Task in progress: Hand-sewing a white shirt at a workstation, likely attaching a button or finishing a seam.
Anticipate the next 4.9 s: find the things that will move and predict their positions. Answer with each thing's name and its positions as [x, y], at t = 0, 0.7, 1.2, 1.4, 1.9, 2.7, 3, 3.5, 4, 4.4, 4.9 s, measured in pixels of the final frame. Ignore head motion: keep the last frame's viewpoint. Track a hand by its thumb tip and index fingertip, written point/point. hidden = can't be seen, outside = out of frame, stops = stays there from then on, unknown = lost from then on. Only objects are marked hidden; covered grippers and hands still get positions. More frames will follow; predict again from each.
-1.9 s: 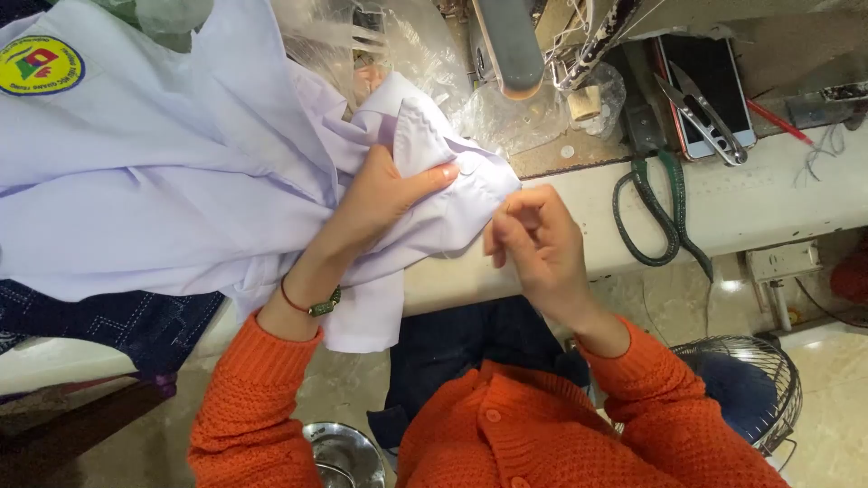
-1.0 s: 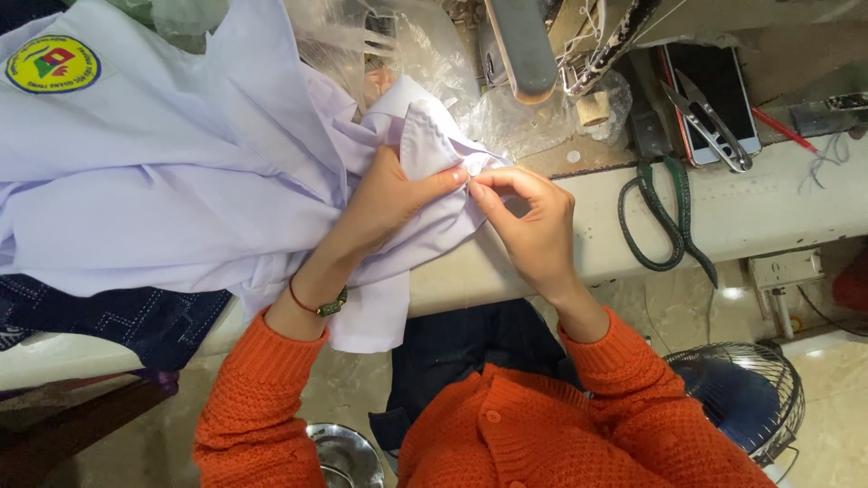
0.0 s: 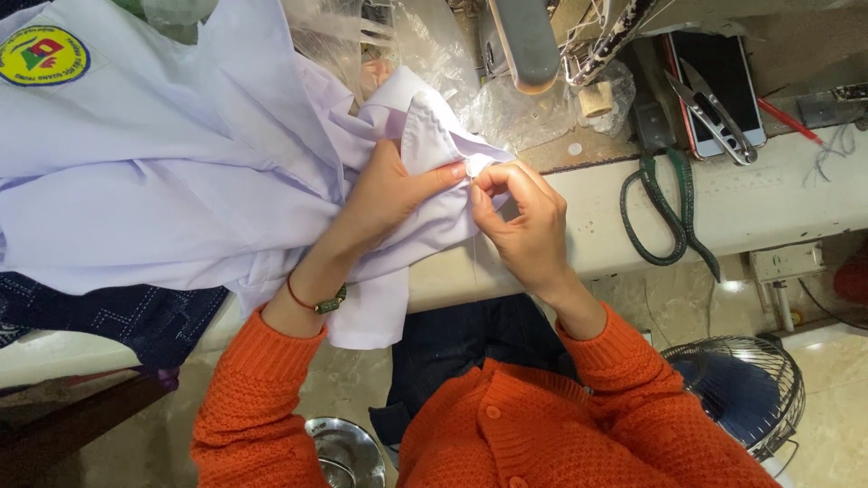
sewing needle with white thread: [471, 175] [490, 198] [462, 191] [460, 189] [474, 212] [467, 174] [473, 174] [478, 170] [467, 183] [565, 271] [678, 233]
left hand: [480, 176]/[461, 157] [466, 168]/[441, 161] [464, 163]/[441, 161] [461, 173]/[443, 168] [473, 163]/[446, 154] [469, 168]/[442, 147] [465, 175]/[443, 148] [460, 171]/[440, 148] [474, 166]/[444, 150] [463, 130]/[432, 121] [461, 150]/[462, 155]
right hand: [472, 186]/[475, 191] [497, 197]/[499, 199] [464, 195]/[467, 191] [461, 195]/[463, 196] [472, 213]/[475, 219] [468, 181]/[466, 180] [475, 177]/[491, 157] [486, 175]/[487, 165] [467, 187]/[467, 190] [580, 268]/[582, 271] [705, 219]/[703, 218]

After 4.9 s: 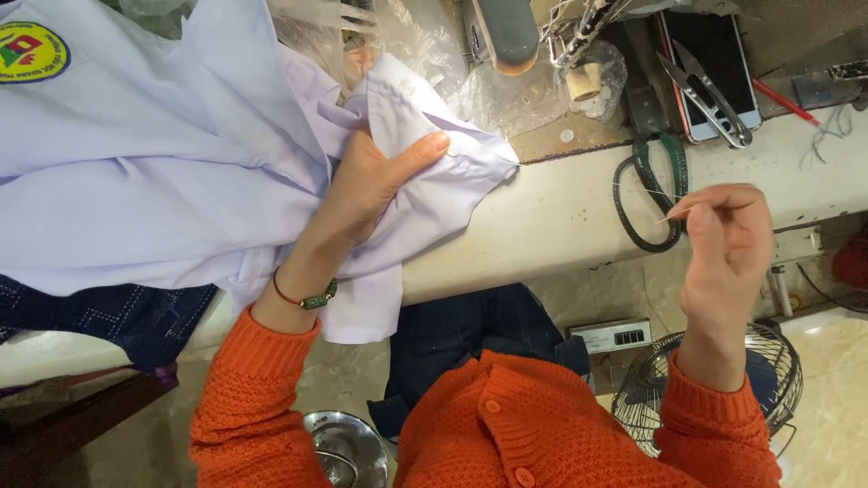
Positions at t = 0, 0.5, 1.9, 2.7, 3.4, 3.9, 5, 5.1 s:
sewing needle with white thread: [670, 218] [667, 199] [471, 168] [465, 166] [465, 168] [463, 171] [461, 162] [462, 161]
left hand: [446, 138]/[447, 143] [450, 146]/[445, 153] [459, 164]/[439, 136] [453, 160]/[441, 147] [453, 161]/[442, 156] [448, 168]/[452, 162] [452, 169]/[442, 160] [454, 172]/[441, 159]
right hand: [697, 204]/[695, 203] [717, 212]/[716, 214] [477, 179]/[477, 170] [473, 173]/[471, 166] [472, 172]/[469, 163] [468, 171]/[466, 167] [465, 166]/[468, 152] [464, 167]/[465, 153]

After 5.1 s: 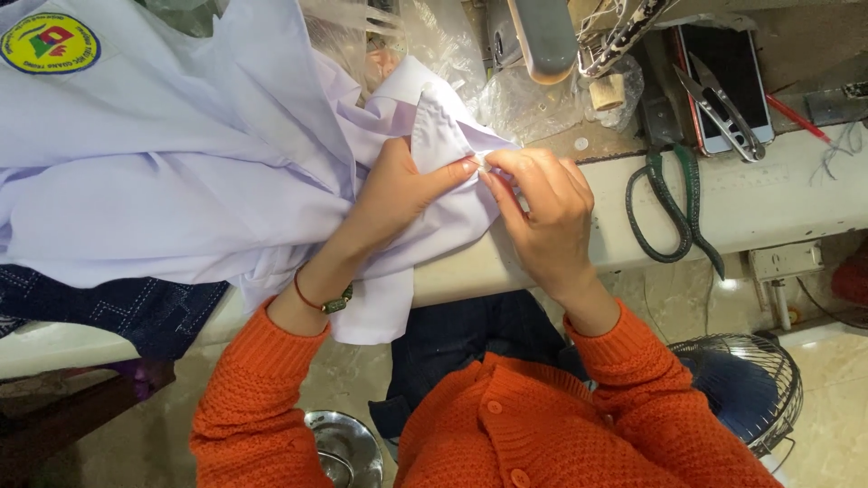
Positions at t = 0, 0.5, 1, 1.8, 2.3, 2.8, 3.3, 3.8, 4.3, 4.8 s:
sewing needle with white thread: [483, 165] [472, 166] [642, 183] [515, 172] [503, 169] [506, 180] [503, 191] [503, 191] [505, 199] [523, 188]
left hand: [472, 175]/[458, 162] [470, 179]/[455, 168] [474, 169]/[419, 177] [483, 176]/[436, 188] [484, 174]/[442, 189] [493, 184]/[437, 194] [502, 194]/[493, 180] [483, 192]/[480, 178] [494, 201]/[495, 184] [501, 196]/[496, 199]
right hand: [485, 171]/[487, 158] [476, 173]/[477, 169] [721, 146]/[723, 145] [538, 177]/[527, 176] [522, 164]/[516, 169] [524, 172]/[509, 174] [507, 185]/[501, 184] [510, 183]/[502, 184] [507, 196]/[504, 195] [534, 202]/[537, 148]

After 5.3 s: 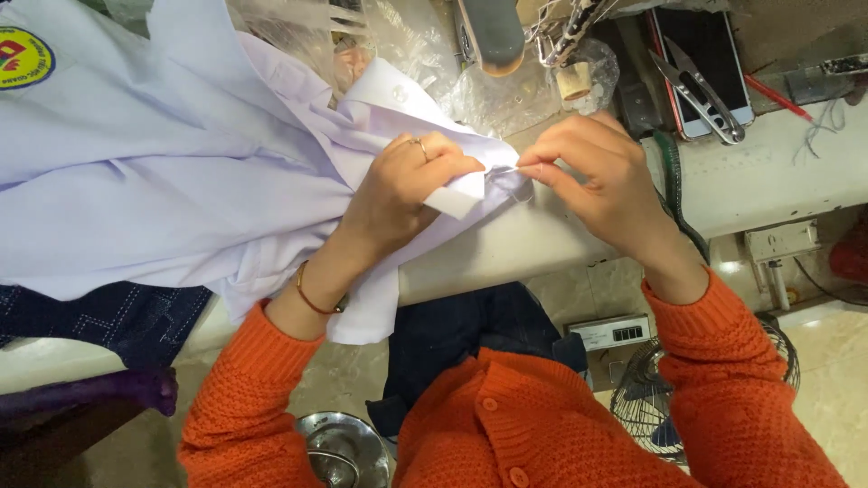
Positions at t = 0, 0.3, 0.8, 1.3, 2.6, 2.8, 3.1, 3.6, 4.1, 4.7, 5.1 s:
sewing needle with white thread: [511, 168] [483, 169] [465, 161] [465, 169] [438, 303] [441, 296] [451, 299] [470, 155] [462, 162] [443, 262] [432, 317]
left hand: [471, 183]/[478, 171] [467, 190]/[464, 175] [448, 166]/[437, 153] [454, 154]/[434, 172] [444, 155]/[428, 143] [453, 147]/[436, 140] [451, 146]/[440, 145] [463, 154]/[453, 146] [462, 155]/[454, 145] [443, 146]/[438, 145] [438, 143]/[433, 137]
right hand: [521, 163]/[524, 170] [486, 164]/[492, 168] [477, 189]/[464, 172] [487, 182]/[470, 180] [445, 340]/[445, 337] [451, 343]/[450, 340] [456, 337]/[464, 340] [481, 157]/[476, 154] [468, 158]/[469, 157] [457, 246]/[463, 243] [435, 311]/[439, 317]

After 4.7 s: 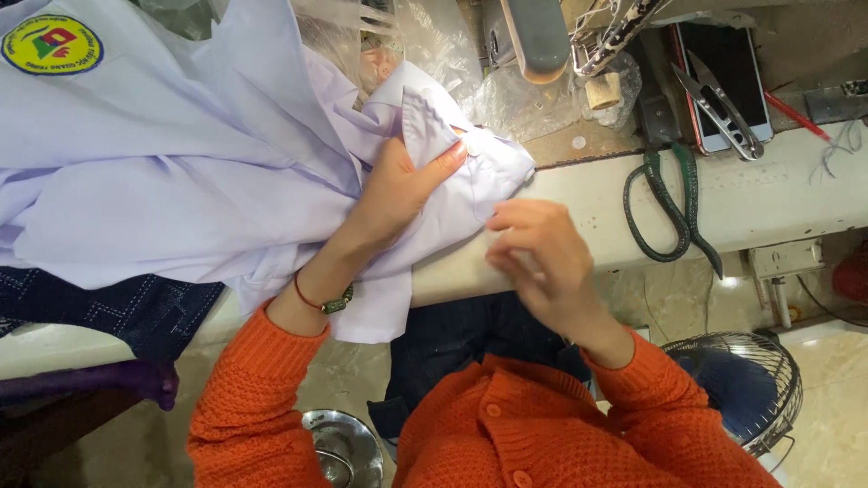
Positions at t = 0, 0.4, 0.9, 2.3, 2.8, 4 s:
sewing needle with white thread: [462, 266] [448, 320] [454, 310] [483, 166] stops
left hand: [467, 150]/[461, 148] [462, 146]/[456, 140] [459, 153]/[456, 148] [487, 160]/[472, 154] [485, 162]/[469, 155] [483, 166]/[460, 162]
right hand: [479, 250]/[486, 248] [451, 314]/[455, 321] [455, 300]/[450, 307] [484, 170]/[484, 174] [487, 170]/[484, 175] [493, 175]/[487, 176]

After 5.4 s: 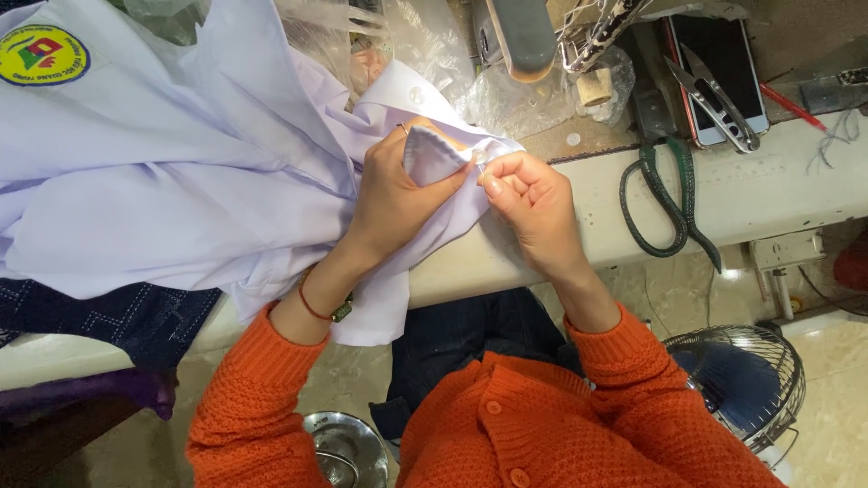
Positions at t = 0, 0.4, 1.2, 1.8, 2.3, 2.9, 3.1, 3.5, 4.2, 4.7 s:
sewing needle with white thread: [479, 172] [481, 180] [486, 174] [479, 178] [483, 168] [456, 221] [461, 198] [471, 155] [470, 160] [477, 158]
left hand: [472, 164]/[447, 163] [464, 163]/[445, 157] [474, 165]/[467, 116] [460, 167]/[449, 150] [457, 164]/[441, 146] [445, 157]/[431, 143] [449, 155]/[437, 145] [452, 159]/[438, 147] [463, 165]/[455, 156] [456, 173]/[448, 166]
right hand: [486, 181]/[483, 179] [485, 188]/[484, 186] [484, 176]/[484, 172] [480, 189]/[482, 183] [502, 165]/[482, 166] [466, 220]/[458, 218] [504, 179]/[505, 175] [474, 154]/[473, 142] [474, 159]/[476, 150] [483, 156]/[482, 149]

